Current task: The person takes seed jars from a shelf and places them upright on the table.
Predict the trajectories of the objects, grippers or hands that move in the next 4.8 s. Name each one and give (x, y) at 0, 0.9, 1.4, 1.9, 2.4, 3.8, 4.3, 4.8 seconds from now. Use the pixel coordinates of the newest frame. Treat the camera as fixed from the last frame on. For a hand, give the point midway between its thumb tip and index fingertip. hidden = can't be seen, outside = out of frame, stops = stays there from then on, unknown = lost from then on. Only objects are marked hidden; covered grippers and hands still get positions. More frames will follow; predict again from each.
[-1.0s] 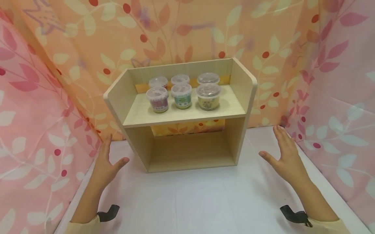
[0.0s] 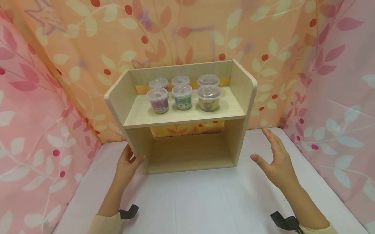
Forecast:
wide seed jar with yellow label: (209, 98) (209, 98) (209, 98) (209, 98) (209, 98) (211, 108) (212, 127) (219, 144)
left hand: (136, 148) (146, 159) (146, 161) stops
right hand: (256, 144) (241, 132) (224, 109) (217, 93) (212, 90) (213, 102) (216, 123) (223, 142)

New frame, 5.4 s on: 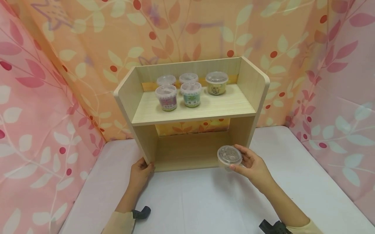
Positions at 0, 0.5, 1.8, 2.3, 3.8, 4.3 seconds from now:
wide seed jar with yellow label: (229, 159) (227, 166) (224, 170) stops
right hand: (232, 157) (229, 164) (227, 169) (228, 165) (221, 80) (214, 63)

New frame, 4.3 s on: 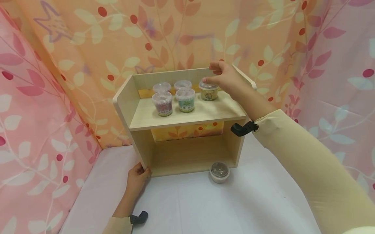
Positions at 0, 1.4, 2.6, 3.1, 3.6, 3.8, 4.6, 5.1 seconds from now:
wide seed jar with yellow label: (209, 90) (207, 90) (210, 90) (217, 102) (222, 122) (226, 130) (228, 161) (230, 177)
right hand: (206, 70) (209, 83) (211, 82) (218, 95) (224, 117) (228, 126) (231, 159) (232, 175)

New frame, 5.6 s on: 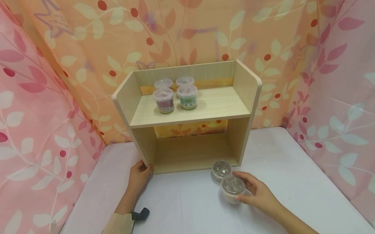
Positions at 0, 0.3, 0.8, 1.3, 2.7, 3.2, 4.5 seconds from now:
wide seed jar with yellow label: (233, 189) (232, 193) (232, 192) (231, 192) (227, 194) stops
right hand: (235, 186) (234, 190) (232, 191) (232, 191) (220, 129) (202, 100) (187, 92)

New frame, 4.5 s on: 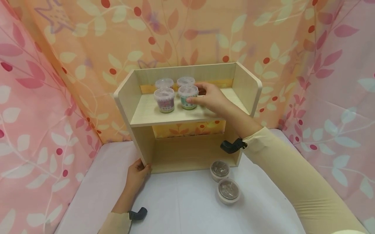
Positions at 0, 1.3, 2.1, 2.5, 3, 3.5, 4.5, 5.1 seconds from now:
seed jar with teal label: (188, 98) (193, 104) (190, 139) (188, 151) (190, 155) (187, 162) (187, 171) (187, 171)
right hand: (188, 92) (195, 99) (193, 137) (190, 150) (191, 154) (188, 160) (188, 169) (189, 171)

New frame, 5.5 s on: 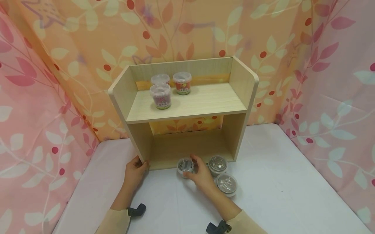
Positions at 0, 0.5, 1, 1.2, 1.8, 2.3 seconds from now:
right hand: (187, 165) (187, 155) (189, 135) (189, 119) (185, 79) (179, 71)

